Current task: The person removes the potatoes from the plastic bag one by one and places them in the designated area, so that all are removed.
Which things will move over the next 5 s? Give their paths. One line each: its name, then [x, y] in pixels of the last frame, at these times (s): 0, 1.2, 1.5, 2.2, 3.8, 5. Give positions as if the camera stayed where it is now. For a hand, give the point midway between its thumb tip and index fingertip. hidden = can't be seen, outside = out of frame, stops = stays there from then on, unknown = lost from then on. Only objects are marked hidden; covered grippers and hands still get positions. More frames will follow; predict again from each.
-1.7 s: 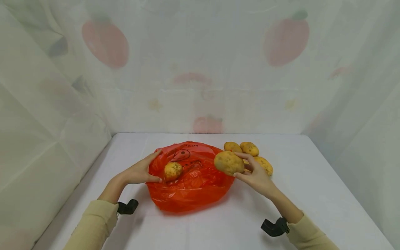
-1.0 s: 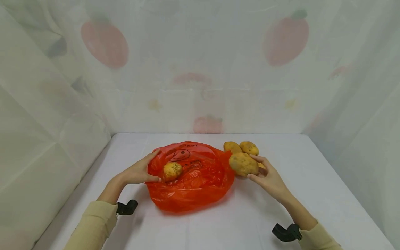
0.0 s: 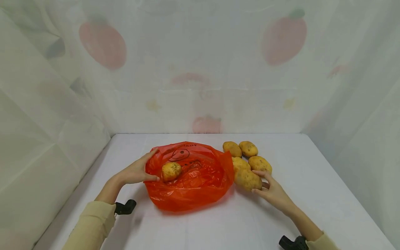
brownish potato: [248, 180] [244, 186] stops
right hand: [248, 182] [243, 187] [242, 187] [245, 186] [235, 169] [201, 159]

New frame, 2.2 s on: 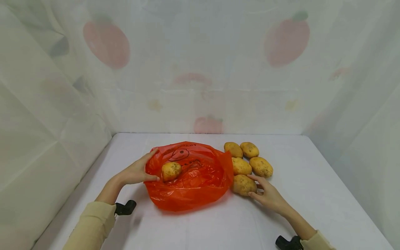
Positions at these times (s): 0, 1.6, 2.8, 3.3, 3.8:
right hand: [244, 186] [235, 169] [201, 159] [190, 156] [182, 152]

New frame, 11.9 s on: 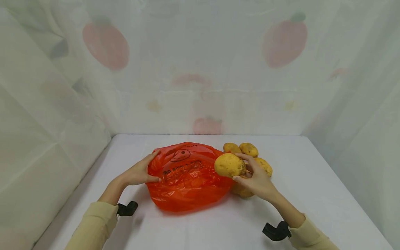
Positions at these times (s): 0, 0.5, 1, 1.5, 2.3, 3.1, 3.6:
yellow potato with dark spots: [229, 165] [248, 170] [264, 174] [273, 180] [274, 189] stops
right hand: [230, 168] [249, 172] [264, 176] [274, 182] [274, 190] [272, 191] [271, 191]

